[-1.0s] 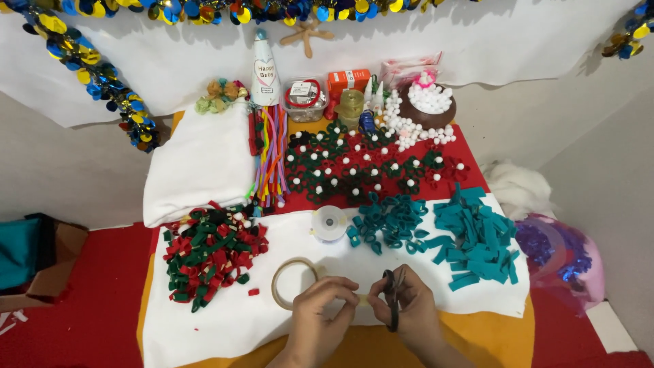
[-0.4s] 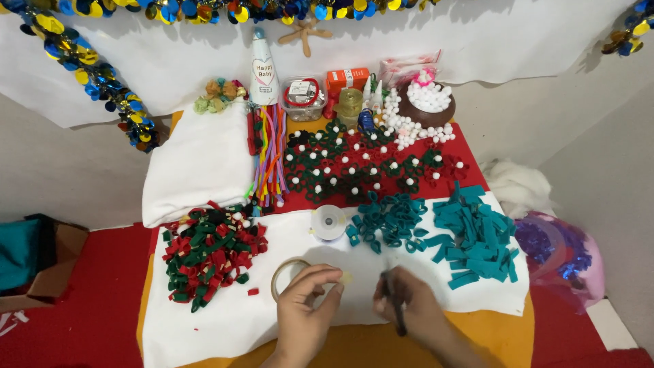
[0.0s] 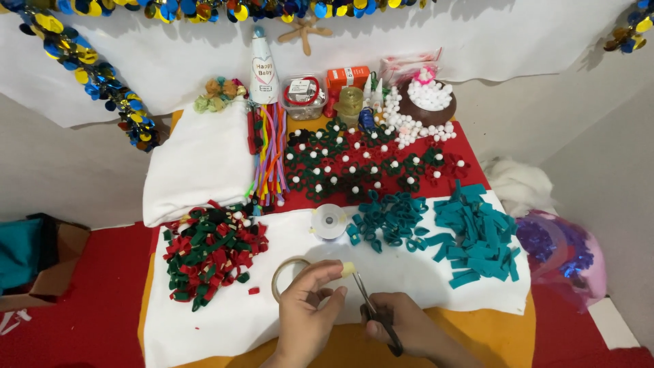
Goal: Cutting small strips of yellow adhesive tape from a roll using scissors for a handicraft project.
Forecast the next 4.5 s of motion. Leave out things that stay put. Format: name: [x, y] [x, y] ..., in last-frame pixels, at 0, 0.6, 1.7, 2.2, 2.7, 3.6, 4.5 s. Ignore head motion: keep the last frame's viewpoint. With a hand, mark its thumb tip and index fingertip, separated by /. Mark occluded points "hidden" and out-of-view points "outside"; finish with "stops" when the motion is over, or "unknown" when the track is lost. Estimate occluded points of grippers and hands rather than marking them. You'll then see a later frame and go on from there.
black-handled scissors: [373, 310] [371, 303] [370, 301] [369, 302] [362, 300] [359, 311] [359, 299]
small piece of yellow tape: [347, 268] [349, 271] [351, 271] [351, 270] [346, 292] [336, 265] [341, 264]
left hand: [344, 289]/[343, 270] [350, 295]/[351, 276] [349, 293]/[351, 275] [348, 294]/[345, 278] [336, 281]/[338, 274] [323, 273]/[333, 260] [332, 276]/[337, 255]
right hand: [362, 320]/[361, 326] [357, 308]/[361, 320] [357, 310]/[372, 317] [350, 311]/[369, 309] [348, 330]/[369, 291] [349, 317]/[356, 331] [347, 305]/[354, 318]

